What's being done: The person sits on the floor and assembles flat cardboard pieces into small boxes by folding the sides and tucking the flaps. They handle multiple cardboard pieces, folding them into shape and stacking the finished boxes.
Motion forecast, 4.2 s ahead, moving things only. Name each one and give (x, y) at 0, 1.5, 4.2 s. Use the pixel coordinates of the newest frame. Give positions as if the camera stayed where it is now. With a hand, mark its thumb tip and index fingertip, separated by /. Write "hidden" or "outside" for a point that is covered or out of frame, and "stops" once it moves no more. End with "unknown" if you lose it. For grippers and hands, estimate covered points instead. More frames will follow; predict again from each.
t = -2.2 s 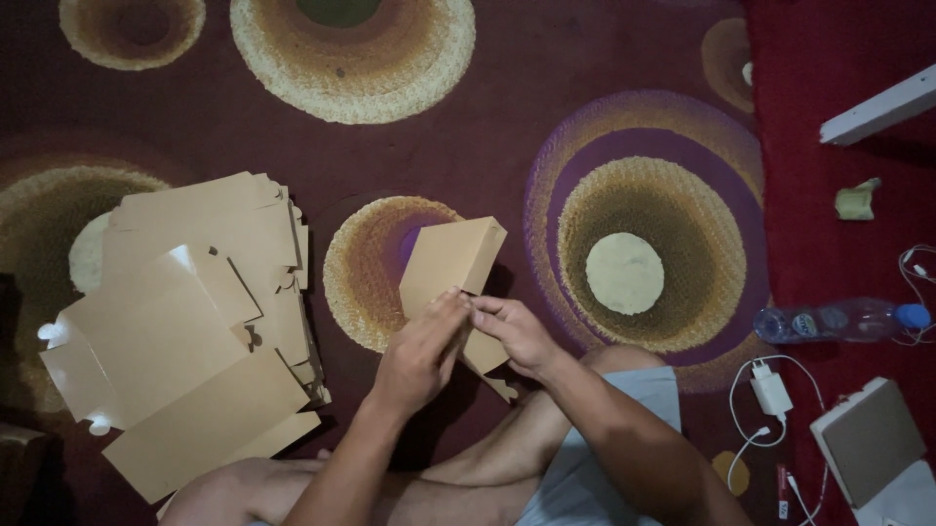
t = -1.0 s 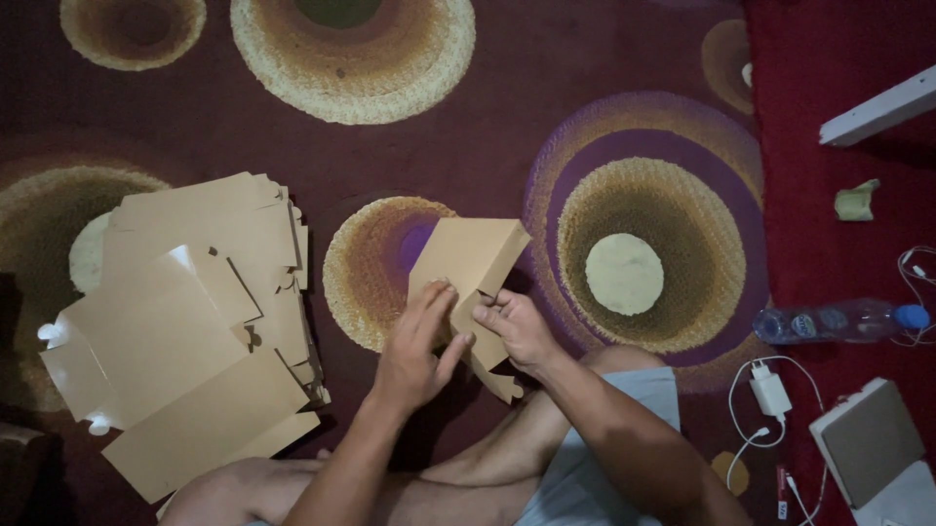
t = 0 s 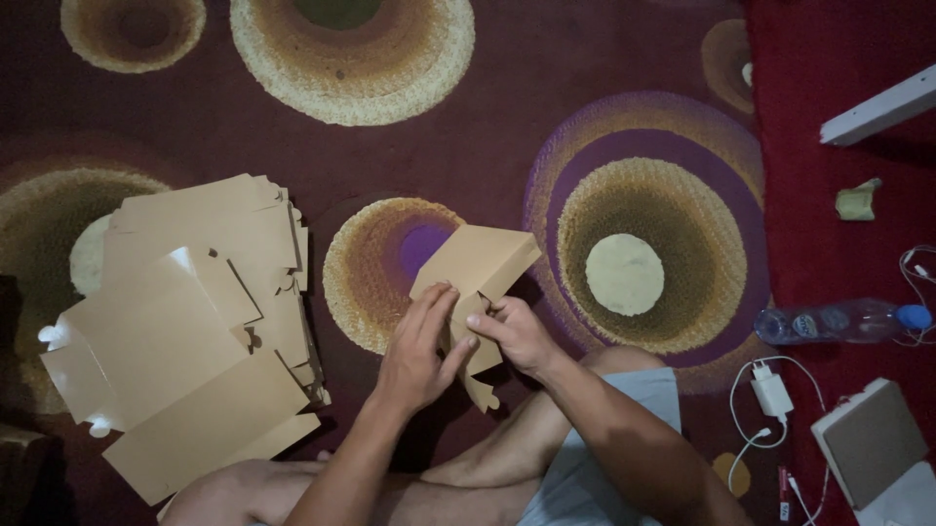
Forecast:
folded brown cardboard box: (472, 283) (481, 286) (444, 312)
left hand: (475, 338)/(457, 291) (484, 349)/(454, 288) (425, 337)/(379, 299)
right hand: (466, 318)/(470, 318) (458, 322)/(469, 329) (647, 22)/outside

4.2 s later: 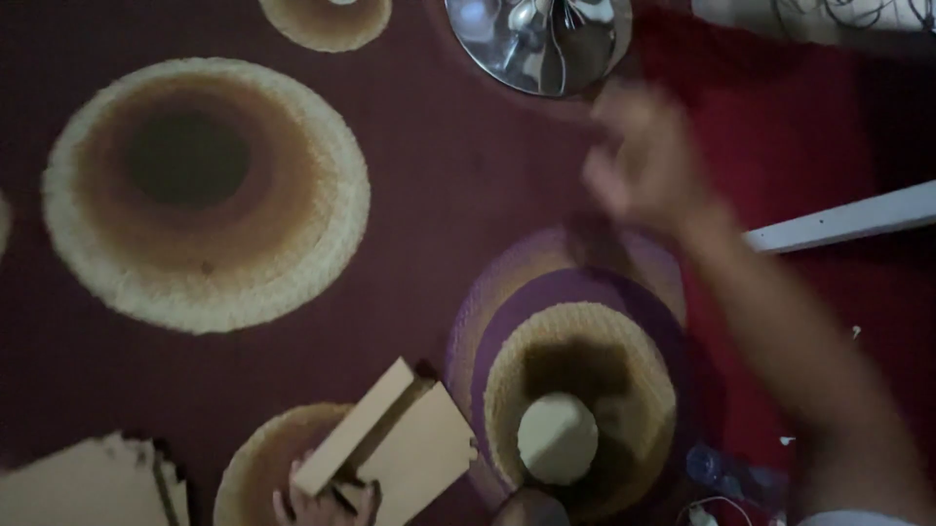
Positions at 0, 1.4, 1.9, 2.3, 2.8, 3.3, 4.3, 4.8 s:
folded brown cardboard box: (392, 446) (370, 318) (318, 425) (331, 433) (394, 412) (397, 429) (387, 469) (382, 473)
left hand: (373, 482)/(312, 450) (346, 402)/(306, 364) (387, 475)/(360, 429) (401, 489)/(367, 450) (410, 496)/(426, 464) (411, 496)/(428, 467) (396, 476)/(397, 456) (396, 470)/(395, 447)
right hand: (597, 153)/(588, 118) (442, 325)/(458, 282) (392, 489)/(378, 424) (413, 510)/(383, 442) (419, 463)/(414, 428) (424, 475)/(432, 437) (424, 481)/(415, 481) (419, 505)/(406, 494)

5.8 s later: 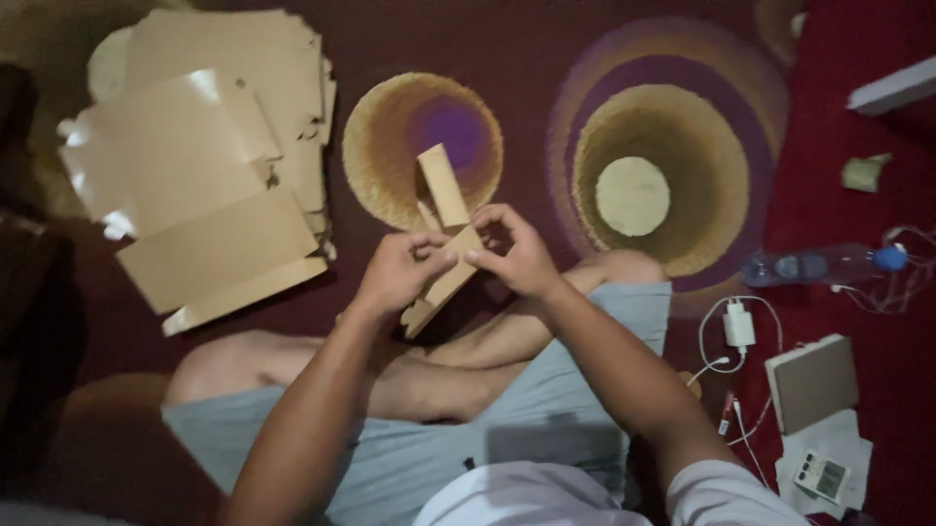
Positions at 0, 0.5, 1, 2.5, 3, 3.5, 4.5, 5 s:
folded brown cardboard box: (443, 234) (371, 169) (392, 186) (390, 206) (407, 200) (388, 210) (429, 227) (456, 205)
left hand: (458, 258)/(455, 245) (407, 222)/(390, 184) (432, 234)/(416, 198) (457, 246)/(443, 269) (461, 247)/(434, 270) (437, 227)/(411, 256) (442, 242)/(443, 234) (464, 252)/(460, 228)
right hand: (465, 256)/(479, 228) (453, 281)/(454, 232) (456, 280)/(465, 242) (462, 260)/(494, 239) (463, 268)/(494, 232) (462, 259)/(474, 210) (457, 305)/(477, 184) (482, 241)/(530, 154)

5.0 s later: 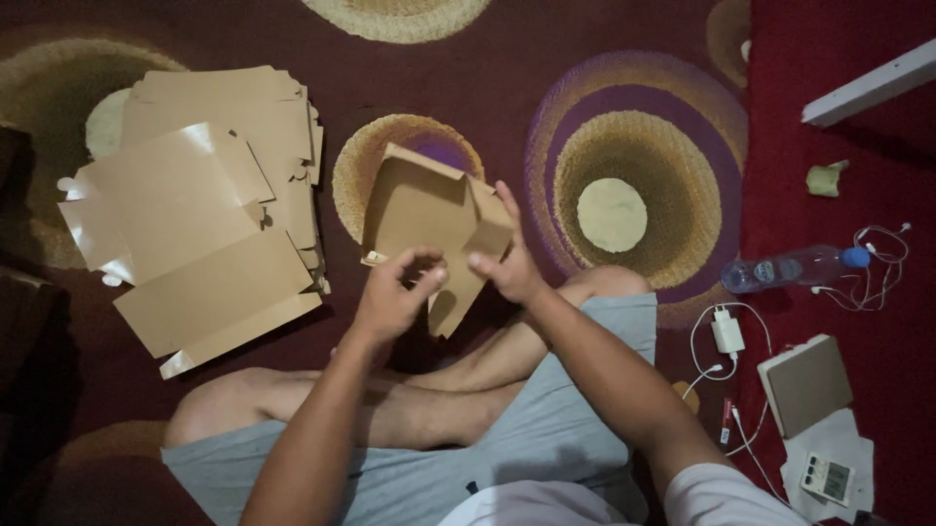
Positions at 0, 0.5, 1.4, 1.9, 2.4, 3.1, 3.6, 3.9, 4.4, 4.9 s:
folded brown cardboard box: (436, 231) (440, 231) (409, 201) (414, 200) (418, 207) (437, 257) stops
left hand: (445, 274)/(441, 252) (460, 307)/(459, 292) (434, 267)/(415, 217) (441, 268)/(420, 216) (443, 266)/(443, 245) (445, 269)/(449, 268) (439, 271)/(432, 247) (437, 273)/(435, 248) (445, 279)/(442, 268) (444, 273)/(440, 273)
right hand: (462, 263)/(501, 180) (486, 240)/(508, 186) (436, 279)/(456, 228) (450, 263)/(462, 248) (461, 255)/(472, 257) (464, 246)/(478, 251) (456, 255)/(471, 259) (449, 262)/(467, 261) (457, 253)/(457, 239) (447, 265)/(456, 249)

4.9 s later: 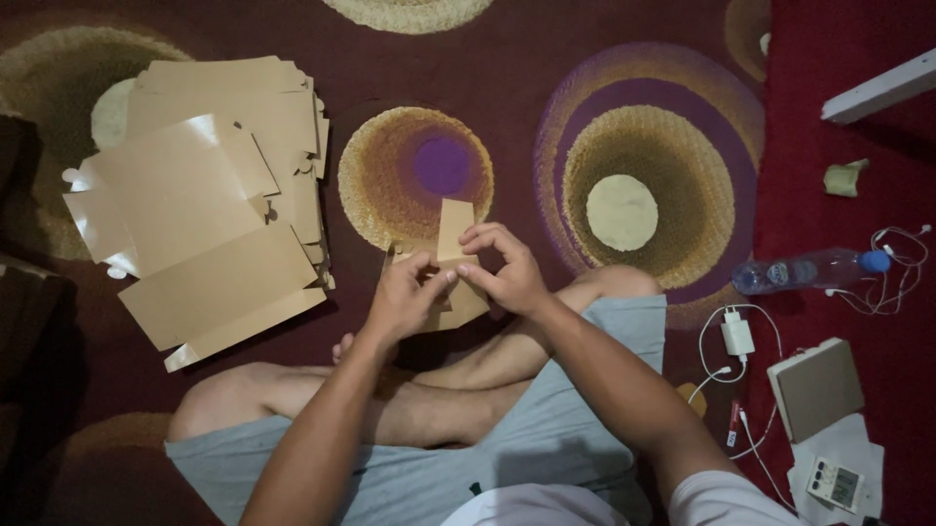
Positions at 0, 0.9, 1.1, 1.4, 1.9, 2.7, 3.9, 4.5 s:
folded brown cardboard box: (449, 263) (441, 238) (444, 240) (473, 201) (468, 181) (468, 183) (454, 190) (461, 196)
left hand: (453, 275)/(449, 275) (436, 258)/(441, 257) (448, 261)/(455, 247) (398, 229)/(362, 212) (442, 255)/(395, 207) (437, 256)/(390, 207) (453, 274)/(405, 206) (451, 278)/(413, 210)
right hand: (456, 268)/(465, 252) (449, 290)/(467, 205) (455, 275)/(476, 196) (508, 225)/(545, 178) (491, 238)/(545, 182) (495, 250)/(555, 197) (474, 265)/(488, 218) (478, 266)/(485, 214)

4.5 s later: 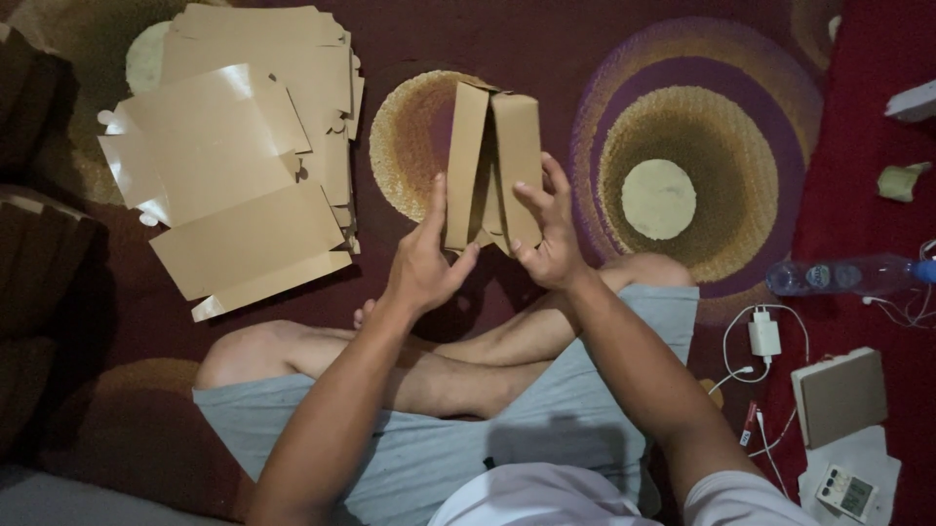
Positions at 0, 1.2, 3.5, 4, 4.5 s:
folded brown cardboard box: (493, 168) (480, 171) (394, 150) outside outside
left hand: (474, 254)/(441, 179) (471, 255)/(447, 178) (349, 226)/(346, 164) outside outside
right hand: (504, 243)/(516, 189) (488, 243)/(487, 220) outside unknown

